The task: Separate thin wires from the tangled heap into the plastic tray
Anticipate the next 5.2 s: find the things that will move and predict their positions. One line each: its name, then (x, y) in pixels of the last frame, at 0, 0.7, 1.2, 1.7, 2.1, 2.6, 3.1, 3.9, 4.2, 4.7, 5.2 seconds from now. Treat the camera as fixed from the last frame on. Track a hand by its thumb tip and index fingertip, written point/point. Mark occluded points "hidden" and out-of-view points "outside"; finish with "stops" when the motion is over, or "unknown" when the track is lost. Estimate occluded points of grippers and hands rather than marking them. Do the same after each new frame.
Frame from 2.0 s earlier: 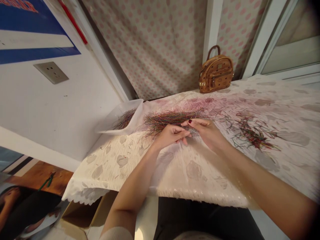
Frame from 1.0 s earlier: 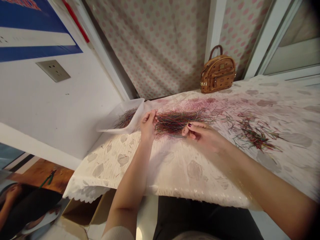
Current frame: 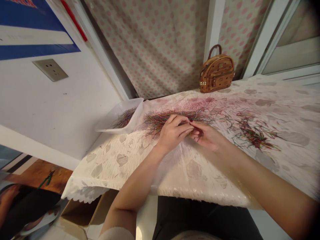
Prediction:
small bunch of thin wires: (191, 125) (184, 127) (183, 124) (185, 125) (185, 126) (186, 127) (183, 126) (185, 126) (182, 126) (183, 128) (185, 129)
left hand: (193, 130)/(196, 130) (186, 123)/(187, 124) (183, 121)/(182, 125) (184, 125)/(185, 128) (184, 127)/(186, 130) (186, 128)/(187, 129) (183, 125)/(184, 127) (185, 125)/(185, 127) (182, 124)/(182, 126) (183, 126)/(182, 128) (184, 128)/(184, 130)
right hand: (190, 122)/(193, 125) (181, 128)/(183, 138) (187, 123)/(186, 124) (191, 123)/(188, 125) (190, 124)/(187, 126) (189, 124)/(188, 125) (189, 125)/(182, 122) (186, 125)/(189, 130) (187, 128)/(184, 127) (186, 129)/(185, 130) (185, 128)/(189, 133)

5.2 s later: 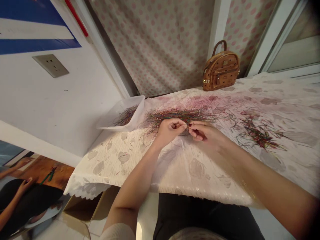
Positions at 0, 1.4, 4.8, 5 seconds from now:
right hand: (187, 126)/(191, 132) (190, 126)/(186, 124) (193, 119)/(193, 125) (196, 118)/(196, 123)

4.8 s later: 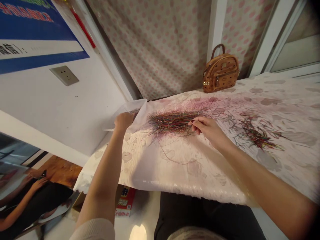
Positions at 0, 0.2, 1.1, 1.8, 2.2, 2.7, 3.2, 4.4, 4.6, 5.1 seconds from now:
thin red wire: (175, 162) (175, 162) (180, 136) (172, 126) hidden hidden hidden hidden hidden hidden
small bunch of thin wires: hidden hidden hidden hidden hidden (184, 127) (183, 125) (176, 121) stops
right hand: (190, 121)/(190, 126) (193, 120)/(193, 124) (184, 131)/(186, 136) (188, 124)/(193, 130) (190, 131)/(183, 127) (192, 125)/(186, 125) (189, 126)/(185, 129) (189, 126)/(186, 124) (187, 124)/(183, 122) (180, 121)/(179, 125)

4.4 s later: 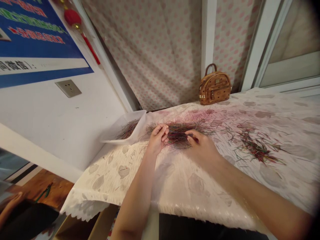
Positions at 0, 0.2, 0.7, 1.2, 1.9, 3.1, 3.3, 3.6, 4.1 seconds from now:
small bunch of thin wires: (176, 133) (177, 133) (178, 133) (180, 134) (183, 137) stops
left hand: (168, 127)/(167, 129) (171, 129)/(170, 130) (176, 131)/(176, 134) (179, 132)/(178, 135) (180, 134)/(181, 137) (182, 137)/(182, 141) (181, 136)/(181, 140) (180, 137)/(180, 141) (182, 138)/(183, 141)
right hand: (189, 138)/(186, 136) (187, 136)/(183, 134) (180, 133)/(179, 137) (183, 134)/(184, 136) (188, 137)/(185, 139) (186, 138)/(189, 143) (187, 138)/(188, 141) stops

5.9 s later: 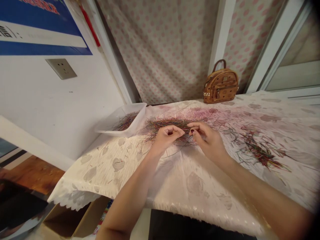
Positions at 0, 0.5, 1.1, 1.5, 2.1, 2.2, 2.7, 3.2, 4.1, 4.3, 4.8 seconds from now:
small bunch of thin wires: (186, 132) (186, 133) (185, 134) (185, 133) (185, 132) (185, 132) (185, 133) (186, 134) (146, 120) (120, 105) hidden
left hand: (185, 131)/(184, 134) (186, 132)/(184, 135) (186, 132)/(184, 135) (187, 133)/(184, 136) (184, 132)/(183, 134) (184, 132)/(183, 133) (185, 132)/(183, 134) (186, 133)/(184, 135) (143, 119)/(145, 121) (117, 105)/(117, 110) (150, 116)/(150, 116)
right hand: (193, 132)/(188, 127) (189, 134)/(189, 139) (189, 137)/(185, 133) (188, 134)/(188, 136) (193, 133)/(189, 131) (192, 134)/(188, 131) (190, 134)/(187, 129) (188, 135)/(187, 136) (193, 128)/(193, 137) (192, 128)/(192, 136) (201, 122)/(199, 130)

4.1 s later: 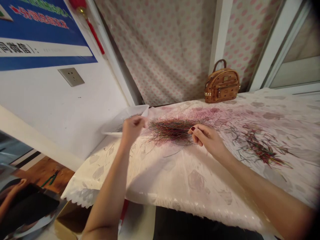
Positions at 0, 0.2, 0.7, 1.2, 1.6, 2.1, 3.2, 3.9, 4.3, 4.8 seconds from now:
small bunch of thin wires: (148, 121) (124, 108) hidden hidden hidden hidden hidden hidden hidden hidden
thin pale wire: hidden hidden hidden hidden hidden hidden (196, 145) (193, 152) (195, 150) (205, 132)
left hand: (146, 120)/(148, 122) (121, 108)/(121, 112) (152, 117)/(152, 118) (182, 129)/(183, 131) (188, 129)/(188, 131) (190, 131)/(191, 133) (186, 126)/(189, 126) (182, 125)/(181, 127) (183, 126)/(182, 128) (182, 126)/(179, 129)
right hand: (192, 128)/(193, 136) (192, 128)/(192, 136) (201, 122)/(199, 129) (204, 121)/(201, 128) (193, 130)/(188, 127) (194, 129)/(190, 129) (190, 131)/(189, 135) (186, 135)/(186, 139) (189, 132)/(190, 138) (212, 117)/(210, 120)

